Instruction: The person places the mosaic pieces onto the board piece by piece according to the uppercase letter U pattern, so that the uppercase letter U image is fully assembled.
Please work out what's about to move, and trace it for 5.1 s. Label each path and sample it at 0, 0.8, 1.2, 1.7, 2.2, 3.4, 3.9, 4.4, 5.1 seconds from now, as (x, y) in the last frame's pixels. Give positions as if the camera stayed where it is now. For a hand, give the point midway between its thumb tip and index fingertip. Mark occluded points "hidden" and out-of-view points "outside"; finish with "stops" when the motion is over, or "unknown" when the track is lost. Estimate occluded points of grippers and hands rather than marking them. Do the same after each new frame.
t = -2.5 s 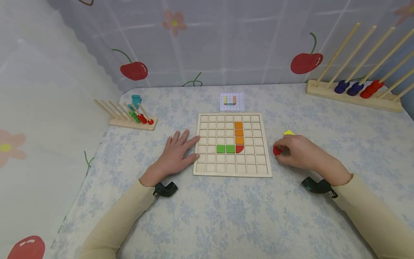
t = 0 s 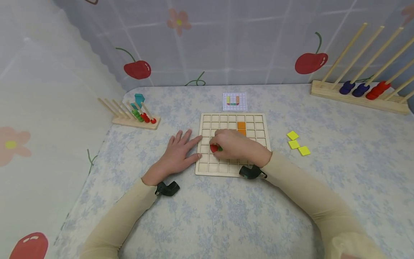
right hand: (218, 152) (216, 151) (216, 151) (216, 151) (215, 150) (221, 143) (250, 134) (273, 135) (253, 140)

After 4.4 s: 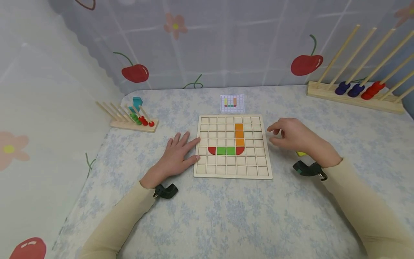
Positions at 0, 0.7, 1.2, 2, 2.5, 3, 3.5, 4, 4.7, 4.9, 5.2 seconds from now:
right hand: (270, 136) (250, 141) (219, 149) (211, 153) (223, 144) (261, 135) (282, 134) (290, 134) (287, 137) stops

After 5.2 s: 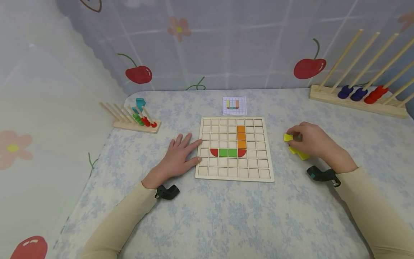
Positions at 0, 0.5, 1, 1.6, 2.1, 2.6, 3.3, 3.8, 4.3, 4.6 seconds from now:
yellow square tile: (289, 137) (288, 137) (287, 137) (269, 130) (238, 124) (221, 127) (215, 129) stops
right hand: (290, 140) (291, 140) (290, 139) (271, 132) (241, 127) (224, 128) (221, 130) stops

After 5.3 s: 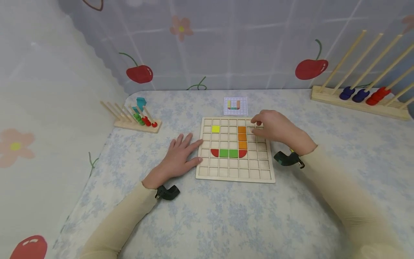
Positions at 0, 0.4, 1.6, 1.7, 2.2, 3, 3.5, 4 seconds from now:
right hand: (254, 129) (282, 139) (307, 159) (307, 159) (309, 159) (309, 159) (309, 158) (306, 155)

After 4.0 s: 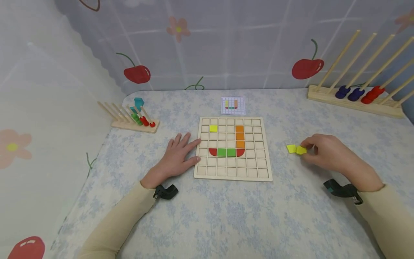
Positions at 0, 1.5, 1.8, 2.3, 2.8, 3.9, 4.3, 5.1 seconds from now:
yellow square tile: (301, 150) (222, 133) (216, 135) (214, 136) stops
right hand: (303, 153) (224, 135) (221, 136) (219, 137) (219, 138) (217, 137) (216, 137) (230, 134)

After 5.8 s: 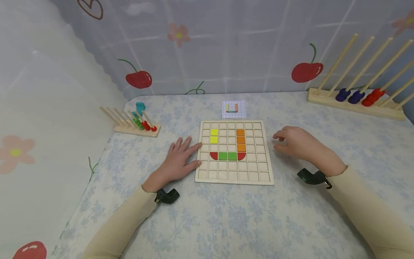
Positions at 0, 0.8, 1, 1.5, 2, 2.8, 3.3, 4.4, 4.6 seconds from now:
yellow square tile: (293, 151) (293, 151) (293, 152) (292, 152) (292, 152) (292, 151) (288, 150) (236, 142) (226, 142)
right hand: (276, 145) (293, 154) (294, 154) (293, 154) (293, 154) (294, 154) (288, 153) (237, 145) (227, 145)

